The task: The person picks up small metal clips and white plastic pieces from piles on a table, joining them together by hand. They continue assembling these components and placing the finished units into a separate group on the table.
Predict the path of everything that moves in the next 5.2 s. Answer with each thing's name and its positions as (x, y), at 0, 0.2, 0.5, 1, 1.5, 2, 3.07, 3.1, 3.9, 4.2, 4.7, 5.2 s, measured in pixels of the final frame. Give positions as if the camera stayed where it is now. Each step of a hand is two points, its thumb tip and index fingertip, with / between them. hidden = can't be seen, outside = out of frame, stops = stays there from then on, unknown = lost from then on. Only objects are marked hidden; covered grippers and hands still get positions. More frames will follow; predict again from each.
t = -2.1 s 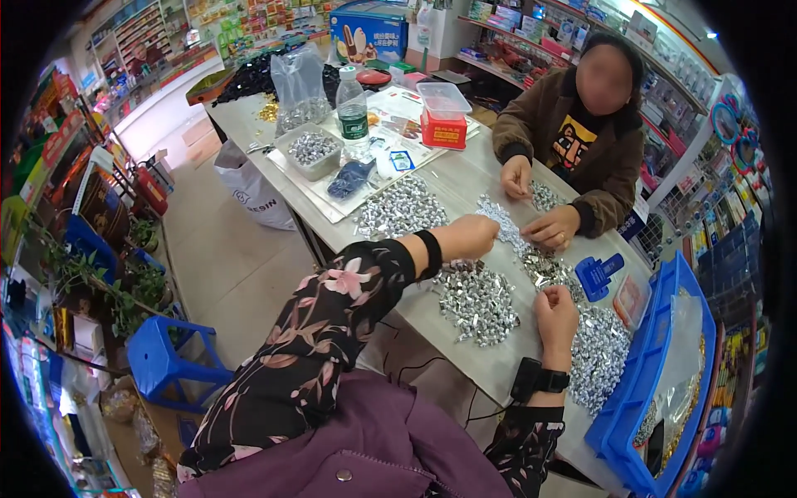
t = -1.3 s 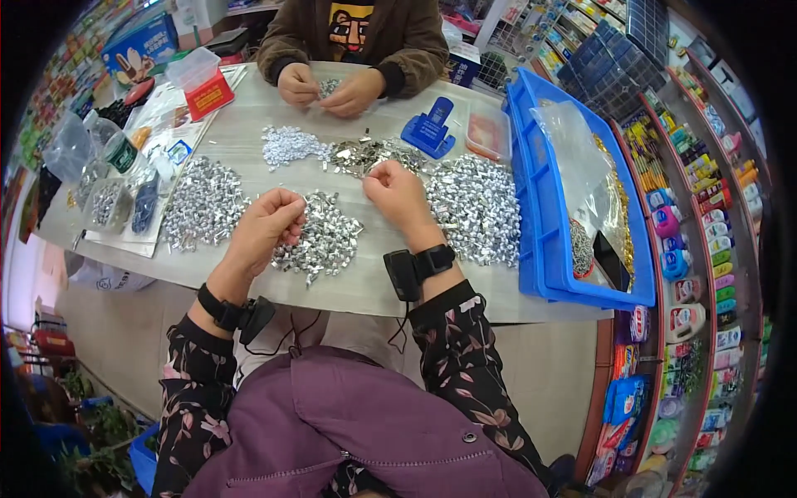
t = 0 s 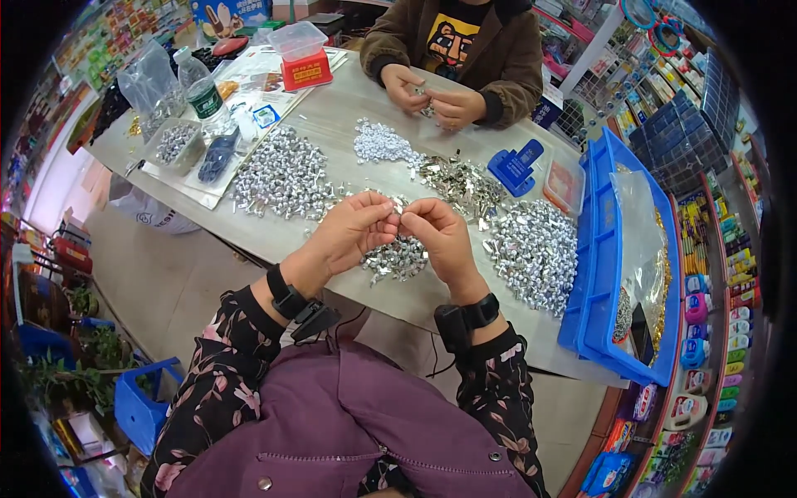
small metal clip: hidden hidden hidden hidden hidden hidden (453, 206) (452, 205) (396, 221) (393, 224) (399, 225) hidden
left hand: (387, 205)/(391, 206) (388, 210)/(392, 211) (387, 212)/(389, 213) (392, 221)/(386, 217) (407, 213)/(397, 210) (364, 160)/(359, 155) (371, 175)/(374, 170) (372, 180)/(375, 177) (384, 210)/(390, 210) (389, 218)/(392, 218) (401, 230)/(396, 228) (366, 159)/(362, 156)
right hand: (408, 220)/(406, 214) (403, 226)/(401, 219) (401, 229)/(398, 221) (398, 229)/(395, 220) (404, 221)/(401, 217) (461, 210)/(468, 210) (458, 209)/(466, 211) (457, 207)/(465, 209) (405, 228)/(402, 220) (403, 231)/(401, 222) (402, 236)/(400, 228) (464, 204)/(466, 202)

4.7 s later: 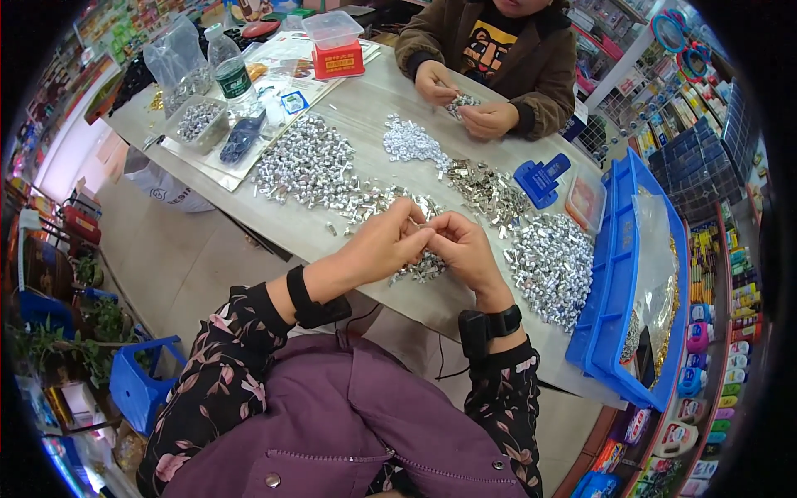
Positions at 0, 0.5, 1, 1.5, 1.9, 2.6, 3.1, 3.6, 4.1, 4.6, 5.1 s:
small metal clip: hidden hidden (467, 208) (420, 236) (424, 222) hidden hidden hidden hidden hidden hidden
small metal clip: hidden hidden hidden hidden hidden hidden hidden (452, 208) (426, 229) (427, 216) hidden
left hand: (426, 231)/(421, 228) (394, 156)/(389, 151) (403, 158)/(401, 158) (410, 208)/(415, 210) (415, 210)/(418, 213) (413, 186)/(406, 185) (401, 162)/(397, 159) (412, 175)/(406, 182) (418, 206)/(421, 209) (423, 215)/(423, 213) (425, 187)/(419, 186)
right hand: (425, 236)/(423, 228) (488, 210)/(490, 209) (474, 218)/(482, 218) (434, 237)/(430, 231) (433, 229)/(431, 223) (441, 222)/(442, 215) (464, 216)/(466, 213) (458, 215)/(464, 214) (438, 230)/(433, 226) (433, 229)/(430, 220) (428, 228)/(429, 223)

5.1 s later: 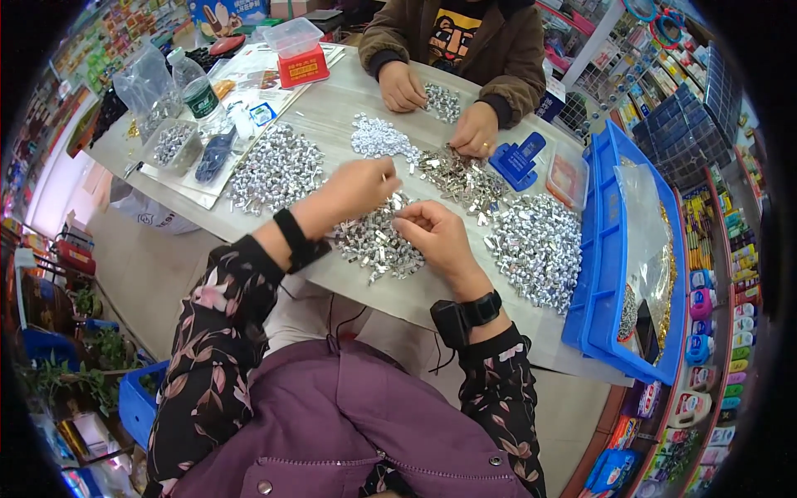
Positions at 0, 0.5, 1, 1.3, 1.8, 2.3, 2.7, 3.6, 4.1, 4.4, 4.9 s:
small metal clip: hidden hidden (444, 197) (430, 199) (400, 215) (405, 217) hidden hidden hidden hidden hidden
small white plastic piece: hidden hidden hidden (389, 190) (397, 205) hidden hidden hidden hidden hidden hidden
small metal clip: hidden hidden hidden hidden hidden hidden (440, 194) (439, 194) (404, 220) (403, 220) (395, 214)
left hand: (397, 182)/(391, 181) (377, 163)/(373, 160) (378, 162)/(374, 161) (384, 186)/(387, 189) (391, 202)/(394, 208) (404, 217)/(396, 212) (359, 150)/(356, 147) (362, 150)/(360, 149) (383, 192)/(392, 194) (393, 203)/(394, 211) (394, 215)/(395, 214)
right hand: (404, 223)/(404, 217) (468, 208)/(471, 203) (454, 208)/(457, 209) (438, 205)/(436, 203) (409, 223)/(408, 217) (404, 226)/(402, 219) (448, 204)/(449, 198) (445, 205)/(445, 202) (412, 226)/(410, 218) (411, 228)/(408, 221) (404, 223)/(402, 216)

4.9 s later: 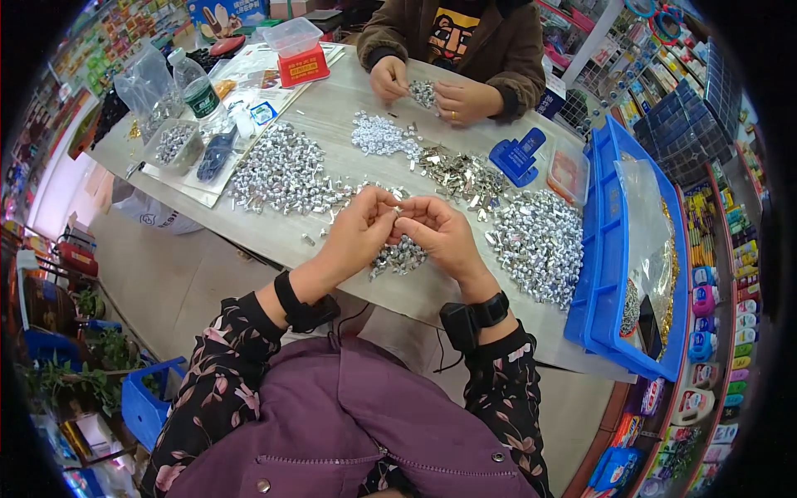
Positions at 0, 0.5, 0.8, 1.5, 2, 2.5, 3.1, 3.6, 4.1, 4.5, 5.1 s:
small metal clip: hidden hidden hidden (451, 201) (434, 197) (400, 218) (400, 219) (397, 222) (395, 218) (389, 222) hidden
small white plastic piece: hidden hidden hidden hidden hidden (401, 199) (395, 208) (394, 214) hidden hidden hidden
left hand: (396, 211)/(397, 210) (408, 170)/(406, 166) (412, 170)/(412, 165) (392, 154)/(388, 151) (387, 150)/(384, 148) (394, 195)/(396, 202) (387, 205)/(397, 205) (389, 208)/(392, 213) (388, 211)/(389, 214) (385, 214)/(388, 216) (401, 221)/(393, 216)
right hand: (406, 219)/(404, 212) (431, 210)/(432, 203) (466, 200)/(470, 195) (457, 207)/(463, 207) (440, 204)/(440, 198) (411, 225)/(409, 218) (413, 226)/(410, 218) (408, 230)/(405, 223) (403, 232)/(402, 226) (397, 229)/(398, 223) (403, 226)/(401, 220)

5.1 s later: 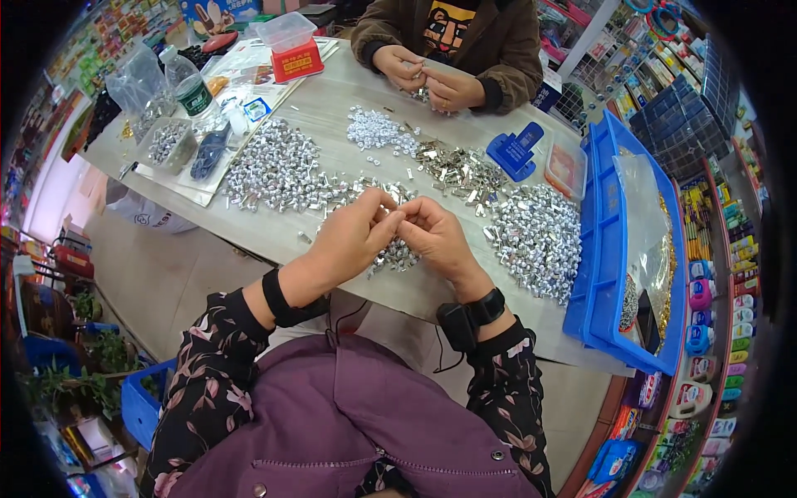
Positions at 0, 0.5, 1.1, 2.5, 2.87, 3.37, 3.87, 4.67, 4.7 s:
left hand: (396, 218)/(388, 212) (400, 205)/(393, 205) (383, 172)/(379, 174) (382, 183)/(388, 186) (380, 195)/(381, 195) (382, 164)/(377, 166) (373, 161)/(368, 159) (384, 201)/(388, 200) (384, 201)/(387, 200)
right hand: (398, 222)/(395, 216) (399, 211)/(398, 209) (404, 205)/(403, 204) (404, 205)/(401, 199) (395, 209)/(393, 202) (407, 203)/(405, 198) (443, 192)/(448, 184) (444, 196)/(449, 193) (444, 196)/(449, 193)

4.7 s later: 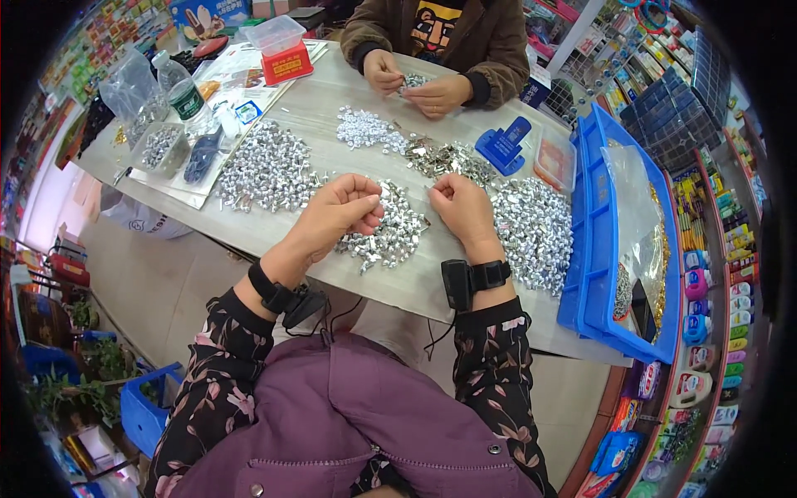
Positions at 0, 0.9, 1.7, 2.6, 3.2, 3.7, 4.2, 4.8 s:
small metal clip: (430, 188) (386, 204) (380, 199) hidden hidden hidden hidden hidden
small metal clip: hidden hidden hidden hidden hidden hidden (409, 192) (390, 199)
left hand: (376, 197)/(379, 197) (371, 189)/(375, 192) (375, 192)/(377, 193) (375, 145)/(375, 142) (375, 155)/(375, 151) (386, 164)/(384, 168) (376, 184)/(379, 187) (376, 187)/(381, 190)
right hand: (436, 192)/(441, 189) (395, 209)/(391, 204) (391, 207)/(387, 201) (514, 184)/(517, 182) (426, 190)/(430, 184) (429, 192)/(433, 191) (418, 191)/(413, 187) (401, 203)/(393, 196)

